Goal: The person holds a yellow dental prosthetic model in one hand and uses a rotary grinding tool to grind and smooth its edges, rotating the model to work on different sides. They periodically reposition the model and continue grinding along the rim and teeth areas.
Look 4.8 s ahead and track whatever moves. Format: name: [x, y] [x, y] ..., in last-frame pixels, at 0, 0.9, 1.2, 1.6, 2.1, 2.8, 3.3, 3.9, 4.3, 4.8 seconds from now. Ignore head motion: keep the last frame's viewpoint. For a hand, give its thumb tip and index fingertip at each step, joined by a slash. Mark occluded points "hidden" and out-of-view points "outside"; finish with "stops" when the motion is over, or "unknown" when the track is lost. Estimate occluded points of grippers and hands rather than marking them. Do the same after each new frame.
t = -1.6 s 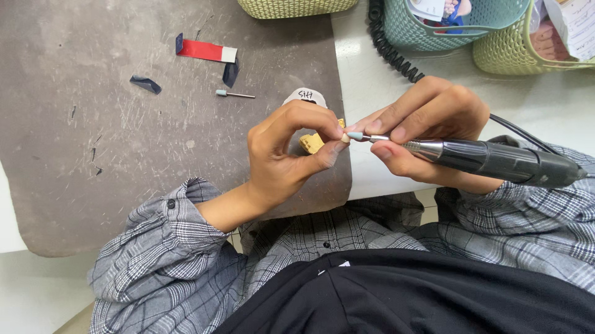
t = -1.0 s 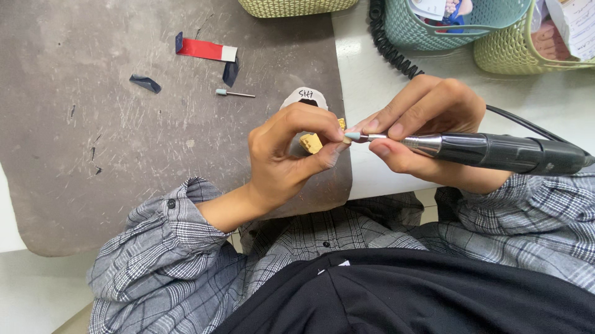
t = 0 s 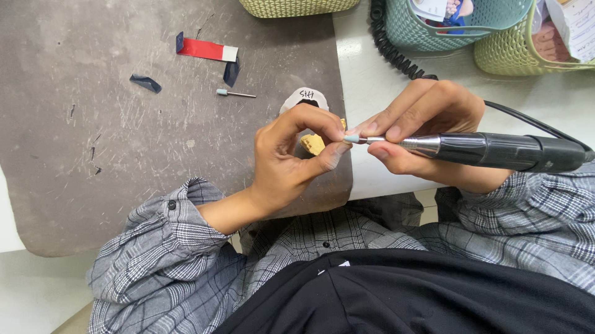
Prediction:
black rotary grinding handpiece: [483, 150] [483, 143] [481, 130] [479, 141] [479, 143] [482, 143] [480, 141] [477, 133] [483, 134] [480, 144]
small ivory tooth crown: [346, 141] [346, 138] [347, 141] [344, 139] [343, 135] [346, 145] [345, 140] [343, 138] [349, 156] [347, 155]
left hand: [342, 148]/[334, 133] [343, 146]/[337, 131] [342, 149]/[334, 134] [340, 147]/[332, 131] [339, 143]/[333, 129] [341, 150]/[332, 136] [342, 149]/[334, 134] [339, 146]/[333, 132] [344, 160]/[336, 147] [342, 158]/[335, 145]
right hand: [376, 150]/[396, 131] [379, 148]/[399, 131] [377, 138]/[398, 119] [374, 146]/[394, 129] [376, 148]/[395, 130] [376, 151]/[397, 131] [376, 150]/[395, 133] [377, 151]/[396, 132] [383, 154]/[405, 132] [376, 161]/[395, 142]

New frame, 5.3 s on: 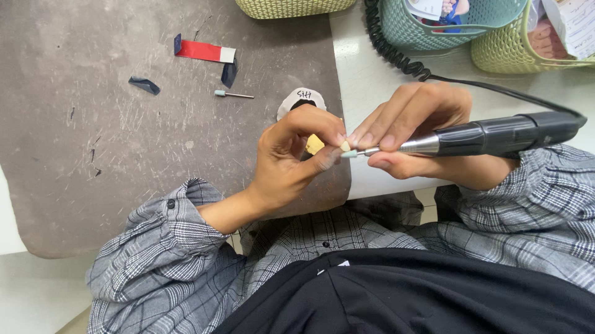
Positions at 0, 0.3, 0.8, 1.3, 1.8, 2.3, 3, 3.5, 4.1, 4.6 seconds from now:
black rotary grinding handpiece: [478, 137] [491, 118] [463, 145] [464, 138] [459, 150] [447, 149] [483, 138] [480, 152] [480, 146] [481, 144]
small ivory tooth crown: [345, 147] [344, 145] [345, 150] [345, 150] [345, 141] [339, 134] [340, 144] [341, 148] stops
left hand: [340, 152]/[333, 139] [338, 153]/[331, 138] [339, 161]/[338, 155] [338, 153]/[339, 156] [333, 142]/[335, 127] [331, 137]/[331, 129] [331, 145]/[336, 147] [334, 148]/[334, 152] stops
right hand: [376, 162]/[395, 144] [419, 128]/[418, 110] [363, 154]/[386, 130] [361, 148]/[390, 127] [361, 144]/[393, 124] [356, 138]/[376, 119] [377, 153]/[391, 140] [366, 160]/[382, 150] stops

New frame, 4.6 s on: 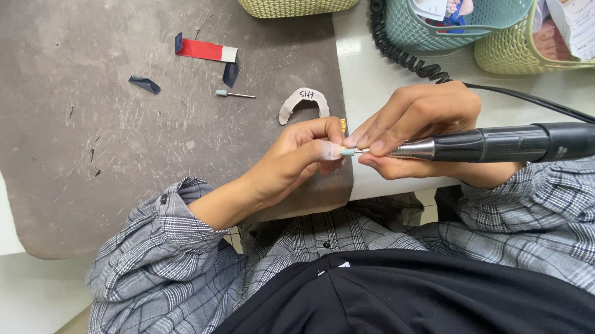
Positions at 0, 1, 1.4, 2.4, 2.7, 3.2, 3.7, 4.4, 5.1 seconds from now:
black rotary grinding handpiece: [480, 145] [481, 139] [482, 114] [480, 132] stops
left hand: [334, 151]/[336, 152] [335, 149]/[336, 158] [338, 161]/[335, 158] [339, 163]/[332, 154] [339, 165]/[332, 158] [337, 160]/[330, 154] stops
right hand: [366, 160]/[380, 151] [369, 161]/[383, 151] [377, 149]/[396, 139] [370, 162]/[384, 148] [371, 164]/[385, 150] [367, 161]/[383, 150] [370, 155]/[389, 141] [364, 158]/[381, 144] [367, 157]/[384, 143]

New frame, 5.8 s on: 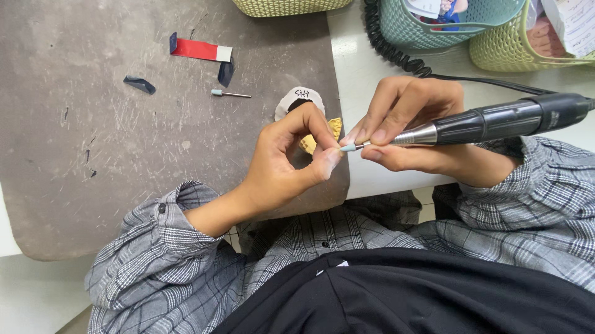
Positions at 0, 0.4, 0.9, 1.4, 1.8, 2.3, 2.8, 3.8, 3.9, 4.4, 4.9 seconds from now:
black rotary grinding handpiece: [478, 124] [474, 128] [483, 108] [467, 133] [461, 136] [455, 141] [473, 116] [449, 126] [451, 128] [453, 131] [448, 140]
small ivory tooth crown: [339, 151] [337, 151] [343, 148] [343, 143] [343, 140] [342, 135] [350, 110] [344, 106] [346, 106] [345, 110] [340, 124]
yellow dental arch model: [322, 135] [322, 135] [322, 135] [322, 135] [322, 135] [322, 135] [322, 135] [331, 107] [333, 107] [344, 111] [340, 124]
left hand: [334, 156]/[328, 149] [334, 156]/[326, 148] [337, 153]/[335, 143] [334, 147]/[327, 138] [335, 147]/[331, 136] [335, 140]/[325, 135] [319, 159]/[329, 125] [327, 119]/[325, 90] [326, 120]/[324, 91] [330, 135]/[326, 102] [340, 149]/[329, 112]
right hand: [368, 154]/[385, 138] [365, 158]/[382, 144] [396, 136]/[410, 115] [368, 135]/[384, 118] [358, 135]/[386, 120] [355, 140]/[385, 116] [363, 108]/[398, 91] [353, 103]/[385, 92] [355, 111]/[388, 90] [364, 122]/[399, 92] [361, 135]/[390, 104]

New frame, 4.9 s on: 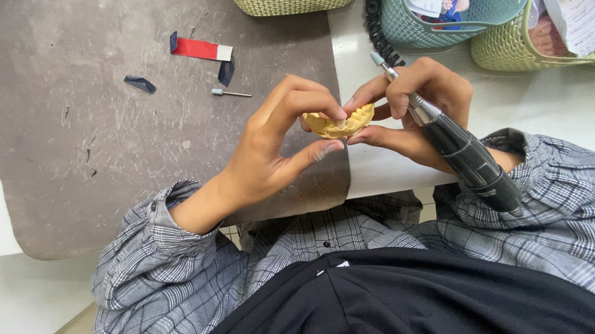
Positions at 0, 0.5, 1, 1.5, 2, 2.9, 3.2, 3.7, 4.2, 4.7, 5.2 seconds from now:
black rotary grinding handpiece: [449, 139] [449, 144] [459, 143] [465, 148] [454, 149] [457, 134] [456, 130] [458, 105] [455, 105] [456, 112] [452, 91]
small ivory tooth crown: [340, 123] [340, 129] [350, 136] [349, 164] [342, 170] [336, 152] [337, 151] [347, 151] [358, 151] [357, 143] [355, 135]
yellow dental arch model: [340, 123] [342, 127] [349, 136] [366, 149] [347, 153] [334, 131] [335, 130] [344, 146] [342, 160] [336, 165] [352, 155]
left hand: [340, 148]/[329, 112] [339, 149]/[332, 118] [339, 162]/[333, 126] [348, 186]/[333, 158] [355, 204]/[330, 172] [324, 159]/[330, 152] [322, 165]/[333, 156] [356, 193]/[329, 104] [358, 201]/[323, 117] [363, 200]/[309, 133] [353, 179]/[308, 137]
right hand: [362, 135]/[391, 104] [362, 139]/[394, 110] [374, 146]/[407, 114] [381, 156]/[409, 118] [369, 156]/[386, 121] [361, 130]/[382, 118] [359, 139]/[379, 115] [371, 149]/[387, 121] [369, 145]/[381, 125] [370, 151]/[382, 127] [375, 134]/[384, 116]

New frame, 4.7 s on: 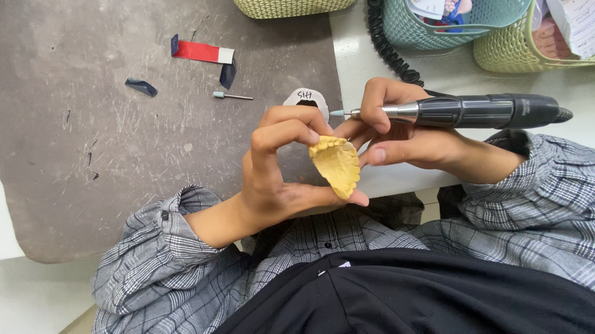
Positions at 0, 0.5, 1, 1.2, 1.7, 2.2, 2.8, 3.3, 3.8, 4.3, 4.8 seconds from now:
black rotary grinding handpiece: [456, 111] [453, 90] [445, 85] [445, 86] [453, 90] [453, 90] [453, 92] [454, 93] [459, 94] [467, 107] [461, 98]
small ivory tooth crown: [357, 142] [356, 134] [354, 137] [352, 137] [348, 136] [341, 134] [337, 134] [336, 133] [336, 120] [324, 132] [325, 110]
yellow dental arch model: [337, 164] [353, 154] [355, 157] [354, 156] [355, 154] [353, 151] [352, 151] [350, 150] [339, 134] [340, 113] [329, 91]
left hand: [364, 199]/[309, 132] [354, 179]/[308, 137] [354, 183]/[310, 141] [354, 182]/[310, 143] [358, 176]/[312, 143] [355, 170]/[327, 138] [346, 168]/[322, 141] [350, 170]/[321, 140] [341, 157]/[314, 124] [309, 110]/[310, 94] [313, 91]/[318, 79]
right hand: [370, 151]/[382, 127] [376, 133]/[385, 115] [373, 131]/[384, 119] [374, 130]/[387, 121] [380, 132]/[387, 116] [389, 122]/[385, 119] [384, 130]/[385, 118] [384, 131]/[385, 119] [373, 135]/[386, 110] [363, 116]/[393, 91] [355, 99]/[381, 72]

